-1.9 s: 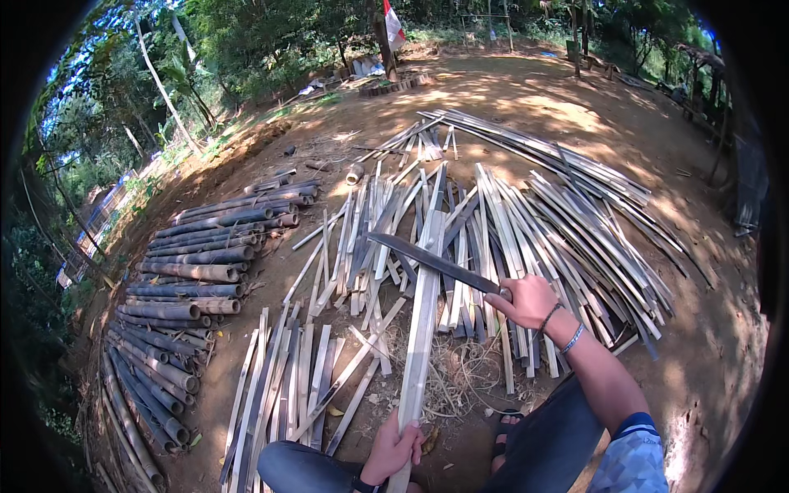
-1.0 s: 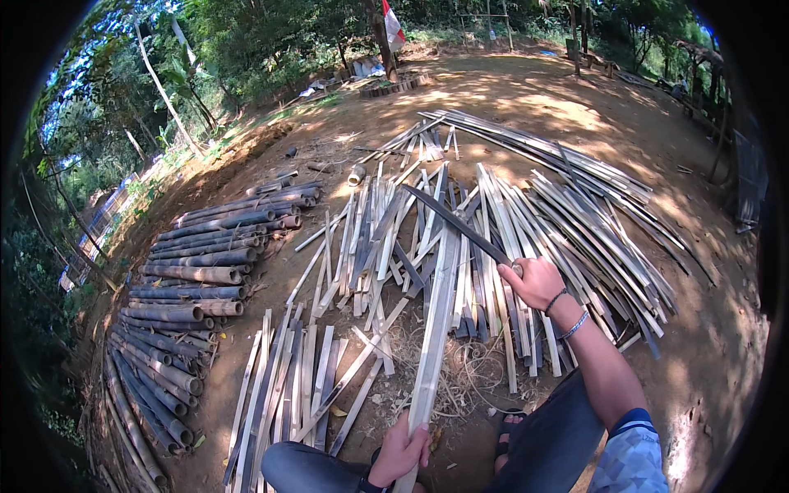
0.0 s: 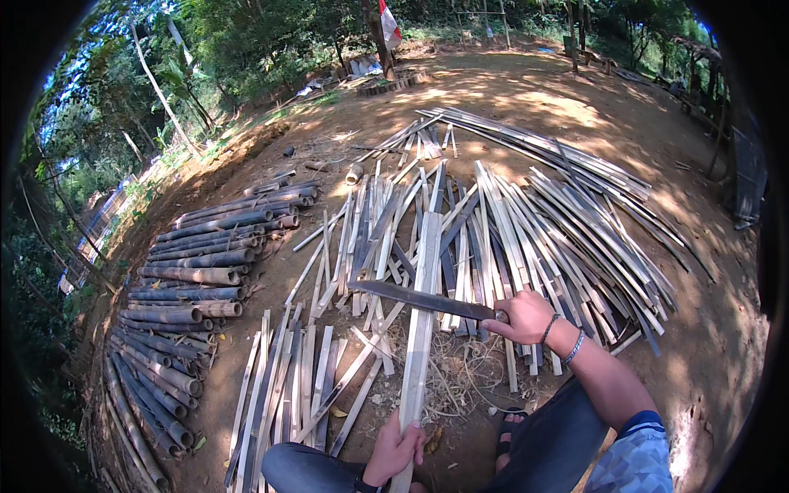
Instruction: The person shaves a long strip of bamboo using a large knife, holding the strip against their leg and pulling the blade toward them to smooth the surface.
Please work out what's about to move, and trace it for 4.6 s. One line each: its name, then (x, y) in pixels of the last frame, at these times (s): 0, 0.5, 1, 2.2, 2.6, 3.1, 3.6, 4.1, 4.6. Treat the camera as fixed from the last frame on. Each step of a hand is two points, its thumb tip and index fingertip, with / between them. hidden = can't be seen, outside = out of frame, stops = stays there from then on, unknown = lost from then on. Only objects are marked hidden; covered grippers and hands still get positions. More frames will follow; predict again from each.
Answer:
large machete knife: (436, 303) (422, 333) (434, 294) (410, 339) (402, 360) (408, 337) (407, 365) (406, 334) (407, 345)
long pale bamboo strip: (418, 348) (410, 351) (419, 350) (394, 361) (387, 362) (396, 359) (397, 358) (396, 360) (397, 353)
left hand: (418, 423)/(418, 418) (412, 423)/(412, 420) (419, 422)/(422, 418) (398, 412)/(406, 415) (391, 410)/(403, 412) (396, 412)/(408, 417) (399, 411)/(410, 414) (408, 419)/(406, 420) (408, 424)/(405, 425)
right hand: (483, 326)/(506, 318) (475, 341)/(498, 329) (479, 317)/(505, 312) (463, 364)/(492, 349) (458, 377)/(487, 360) (463, 354)/(490, 337) (463, 378)/(490, 357) (460, 358)/(489, 343) (467, 361)/(492, 347)

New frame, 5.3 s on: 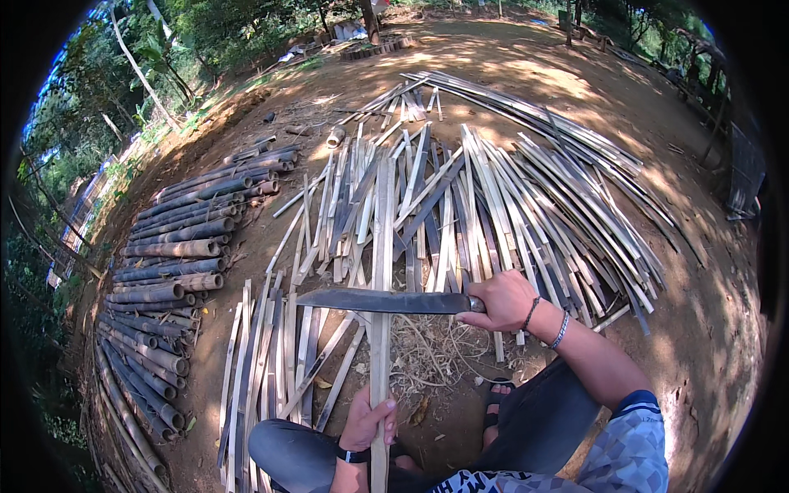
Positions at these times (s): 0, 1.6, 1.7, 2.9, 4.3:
large machete knife: (397, 303) (389, 334) (387, 347) (397, 316) (426, 316)
long pale bamboo strip: (381, 323) (378, 332) (379, 332) (382, 333) (413, 348)
left hand: (393, 400)/(390, 401) (391, 401)/(390, 401) (390, 401)/(389, 401) (398, 404)/(393, 402) (419, 442)/(413, 427)
right hand: (459, 315)/(481, 298) (454, 336)/(479, 317) (453, 341)/(478, 319) (459, 322)/(484, 301) (486, 332)/(514, 318)

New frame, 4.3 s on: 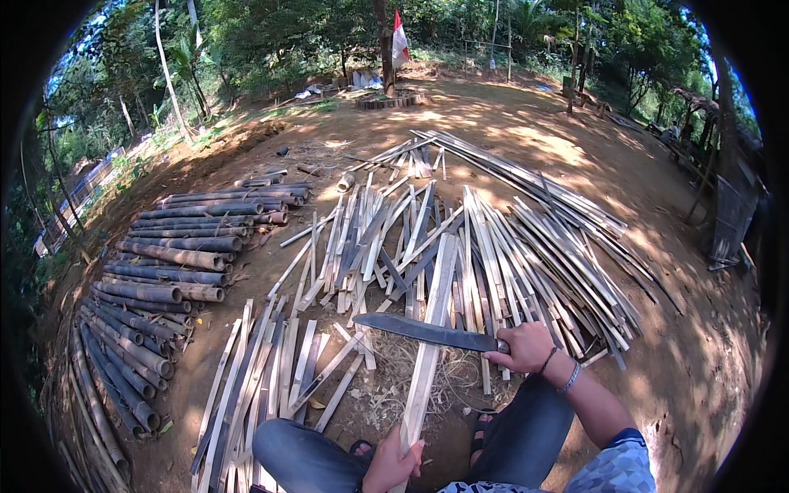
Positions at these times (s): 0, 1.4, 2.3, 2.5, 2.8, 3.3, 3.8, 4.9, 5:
large machete knife: (438, 334) (449, 284) (438, 299) (437, 329) (440, 313) (433, 323) (435, 327) (434, 329) (438, 321)
long pale bamboo strip: (425, 360) (419, 366) (442, 365) (434, 343) (429, 341) (428, 345) (429, 352) stops
left hand: (426, 444)/(419, 431) (421, 436)/(415, 421) (421, 371)/(451, 389) (414, 378)/(443, 395) (418, 386)/(432, 395) (415, 389)/(431, 402) stops
right hand: (488, 347)/(510, 340) (470, 347)/(484, 348) (508, 344)/(531, 327) (499, 350)/(526, 332) (490, 335)/(515, 327) (485, 335)/(510, 333) (486, 343)/(513, 338) stops

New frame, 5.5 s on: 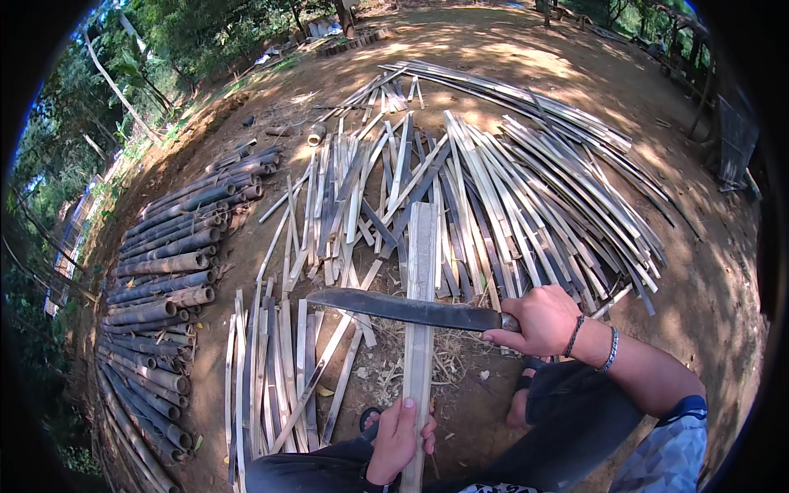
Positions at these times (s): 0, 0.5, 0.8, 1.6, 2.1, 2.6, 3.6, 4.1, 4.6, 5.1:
large machete knife: (419, 312) (430, 284) (428, 280) (413, 340) (431, 277) (418, 328) (419, 312) (425, 275) (419, 321) (442, 248)
right hand: (489, 329)/(524, 317) (491, 323)/(527, 312) (488, 323)/(525, 314) (483, 343)/(519, 325) (491, 319)/(525, 309) (487, 335)/(520, 318) (493, 328)/(527, 311) (495, 317)/(533, 302) (496, 329)/(531, 307) (507, 293)/(541, 282)

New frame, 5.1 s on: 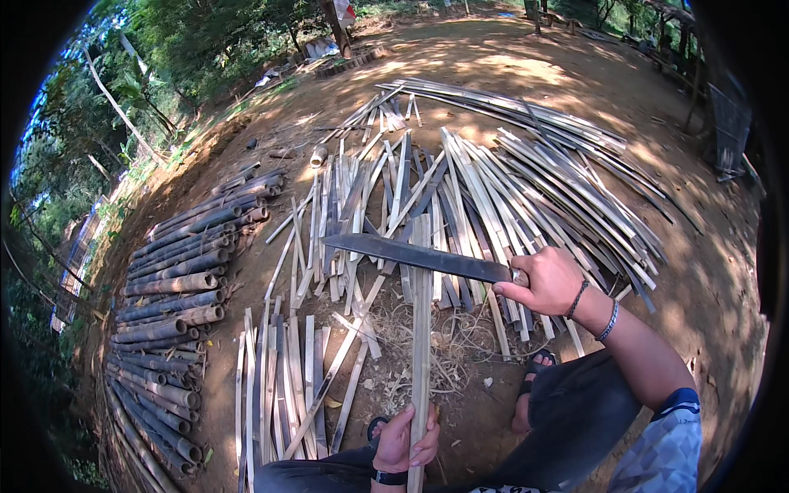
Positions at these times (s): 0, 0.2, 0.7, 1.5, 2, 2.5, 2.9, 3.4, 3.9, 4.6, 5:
large machete knife: (432, 259) (419, 313) (445, 229) (428, 322) (434, 280) (428, 293) (438, 224) (392, 255) (408, 236) (387, 275) (422, 200)
long pale bamboo strip: (422, 351) (413, 350) (429, 351) (420, 351) (435, 356) (433, 356) (438, 359) (458, 356) (463, 358) (465, 358) (460, 365)
left hand: (404, 404)/(426, 424) (404, 405)/(421, 426) (413, 406)/(430, 428) (407, 403)/(437, 417) (422, 402)/(445, 415) (422, 401)/(445, 414) (427, 402)/(448, 414) (447, 399)/(461, 412) (449, 398)/(465, 411) (451, 399)/(468, 414) (447, 396)/(462, 412)
right hand: (494, 297)/(528, 285) (491, 316)/(525, 299) (502, 276)/(530, 272) (497, 334)/(532, 313) (495, 304)/(528, 292) (491, 320)/(521, 306) (481, 301)/(500, 290) (472, 303)/(474, 285) (474, 296)/(477, 286) (484, 300)/(483, 276) (511, 235)/(515, 220)

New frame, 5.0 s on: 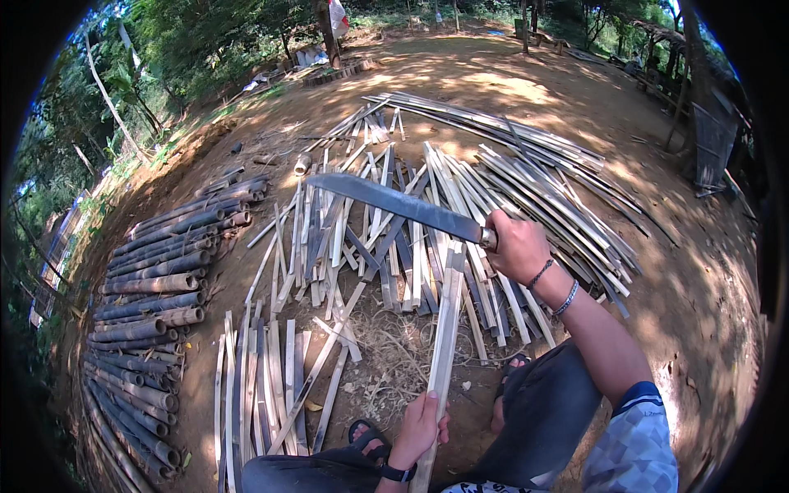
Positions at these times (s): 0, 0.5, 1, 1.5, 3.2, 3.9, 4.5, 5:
large machete knife: (408, 207) (465, 194) (380, 282) (381, 289) (428, 265) (332, 255) (351, 241) (427, 180)
long pale bamboo strip: (441, 364) (433, 363) (440, 363) (437, 364) (402, 361) (406, 349) (415, 337) (379, 354)
left hand: (429, 393)/(444, 408) (424, 393)/(437, 408) (431, 393)/(442, 408) (428, 393)/(440, 408) (393, 401)/(419, 413) (405, 389)/(422, 400) (410, 382)/(425, 396) (378, 394)/(400, 404)
right hand: (490, 241)/(493, 227) (481, 252)/(492, 233) (448, 304)/(445, 286) (452, 302)/(450, 292) (500, 309)/(525, 293) (404, 288)/(405, 273) (425, 270)/(420, 258) (469, 236)/(471, 222)

